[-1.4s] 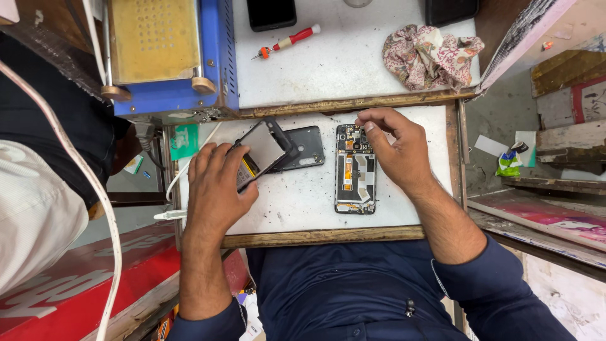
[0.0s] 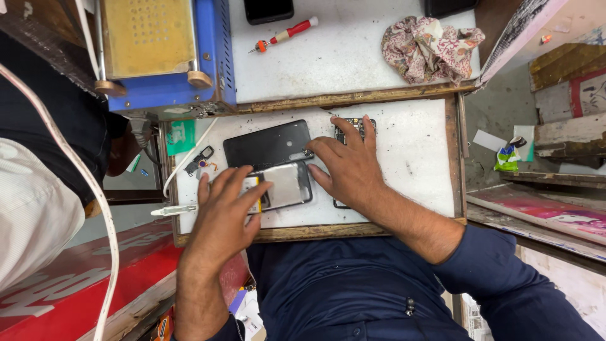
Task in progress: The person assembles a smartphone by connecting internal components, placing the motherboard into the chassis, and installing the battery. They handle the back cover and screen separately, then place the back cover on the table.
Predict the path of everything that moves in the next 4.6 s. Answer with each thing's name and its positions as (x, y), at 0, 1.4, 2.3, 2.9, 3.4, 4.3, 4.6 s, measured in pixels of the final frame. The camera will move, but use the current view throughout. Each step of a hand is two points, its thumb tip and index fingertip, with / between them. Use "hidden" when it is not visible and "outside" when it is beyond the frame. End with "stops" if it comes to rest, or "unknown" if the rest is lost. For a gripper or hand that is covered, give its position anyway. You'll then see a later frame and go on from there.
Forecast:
left hand: (259, 217)/(267, 181) (338, 208)/(343, 201) (341, 219)/(347, 216) (346, 219)/(351, 216) (350, 215)/(354, 212) (358, 214)/(358, 203) (355, 216)/(357, 206)
right hand: (314, 167)/(310, 147) (364, 211)/(361, 188) (381, 201)/(369, 194) (385, 199)/(367, 191) (390, 197)/(369, 189) (374, 211)/(371, 198) (375, 212)/(371, 200)

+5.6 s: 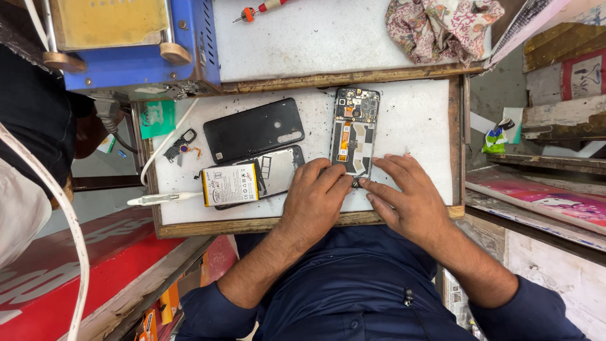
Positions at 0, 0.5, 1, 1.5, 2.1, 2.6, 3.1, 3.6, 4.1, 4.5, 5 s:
left hand: (349, 190)/(348, 177) (343, 191)/(349, 179) (350, 193)/(348, 181) (352, 191)/(348, 179) (356, 191)/(350, 179) (356, 187)/(351, 179) (351, 189)/(350, 179) (356, 194)/(353, 181) (356, 193)/(353, 180) (358, 189)/(353, 181) (358, 181)/(353, 174)
right hand: (371, 200)/(364, 182) (369, 200)/(363, 182) (379, 192)/(373, 178) (376, 196)/(368, 181) (382, 191)/(374, 179) (380, 194)/(369, 179) (373, 202)/(369, 181) (370, 208)/(369, 180) (369, 209)/(369, 181) (371, 204)/(370, 179) (373, 205)/(370, 178)

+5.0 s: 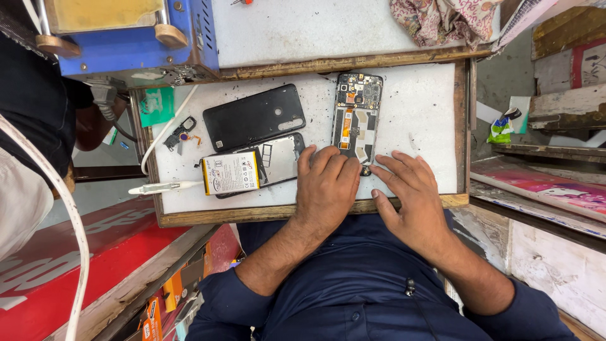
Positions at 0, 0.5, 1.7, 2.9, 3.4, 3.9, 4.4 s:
left hand: (360, 169)/(356, 163) (357, 173)/(357, 165) (347, 186)/(355, 167) (342, 183)/(350, 167) (343, 186)/(352, 169) (339, 187)/(354, 170) (334, 185)/(354, 169)
right hand: (376, 194)/(372, 167) (373, 197)/(374, 167) (363, 193)/(365, 164) (365, 190)/(364, 165) (366, 170)/(368, 162) stops

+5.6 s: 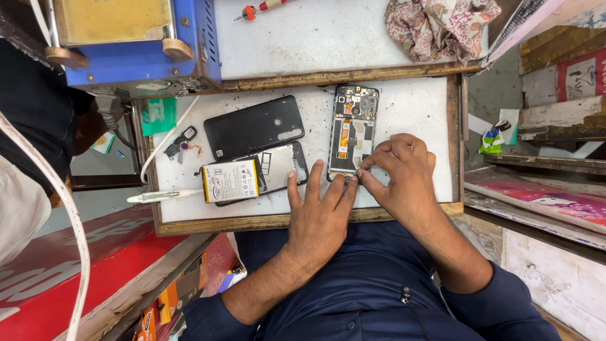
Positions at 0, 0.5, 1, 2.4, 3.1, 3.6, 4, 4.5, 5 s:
left hand: (344, 204)/(353, 182) (345, 202)/(353, 181) (345, 201)/(352, 180) (251, 208)/(248, 173) (249, 189)/(242, 166) (247, 200)/(243, 170) (247, 201)/(243, 169) (249, 205)/(246, 174) (248, 204)/(242, 176)
right hand: (362, 174)/(367, 167) (365, 175)/(360, 163) (364, 178)/(360, 166) (373, 167)/(367, 160) (353, 144)/(351, 116) stops

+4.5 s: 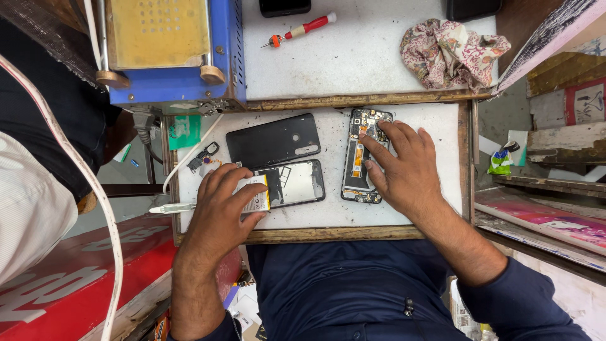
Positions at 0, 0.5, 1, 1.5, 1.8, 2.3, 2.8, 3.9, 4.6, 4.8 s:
white phone battery with yellow edges: (243, 195) (243, 196) (242, 183) (326, 197) (349, 203) (367, 166) stops
left hand: (264, 219)/(263, 189) (263, 218)/(259, 191) (242, 189)/(246, 180) (308, 217)/(320, 209) (326, 219)/(340, 213) (356, 194)/(365, 183) (353, 192)/(359, 174) (376, 211)/(378, 186) stops
right hand: (368, 166)/(365, 138) (367, 164)/(364, 139) (382, 156)/(364, 138) (381, 157)/(364, 140) (382, 154)/(364, 140) (402, 136)/(389, 108) (388, 150)/(382, 125) (401, 150)/(384, 139) stops

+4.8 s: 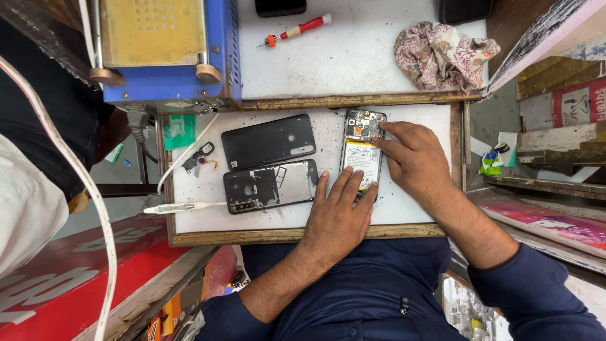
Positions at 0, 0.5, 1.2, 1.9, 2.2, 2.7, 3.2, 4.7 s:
black and silver phone midframe: (271, 187) (271, 187) (276, 177) (301, 168) (301, 168) (292, 172) (298, 186) (303, 181)
left hand: (371, 210)/(373, 185) (317, 207)/(315, 171) (274, 199)/(283, 176) (289, 167)/(299, 158) (289, 165)/(300, 158) (277, 166)/(286, 160) (281, 179)/(291, 172) (284, 177)/(294, 167)
right hand: (390, 153)/(376, 140) (385, 153)/(376, 141) (400, 145)/(387, 138) (393, 150)/(381, 147) (395, 160)/(381, 159) (328, 291)/(307, 285) (358, 301)/(331, 287) (321, 226)/(317, 217)

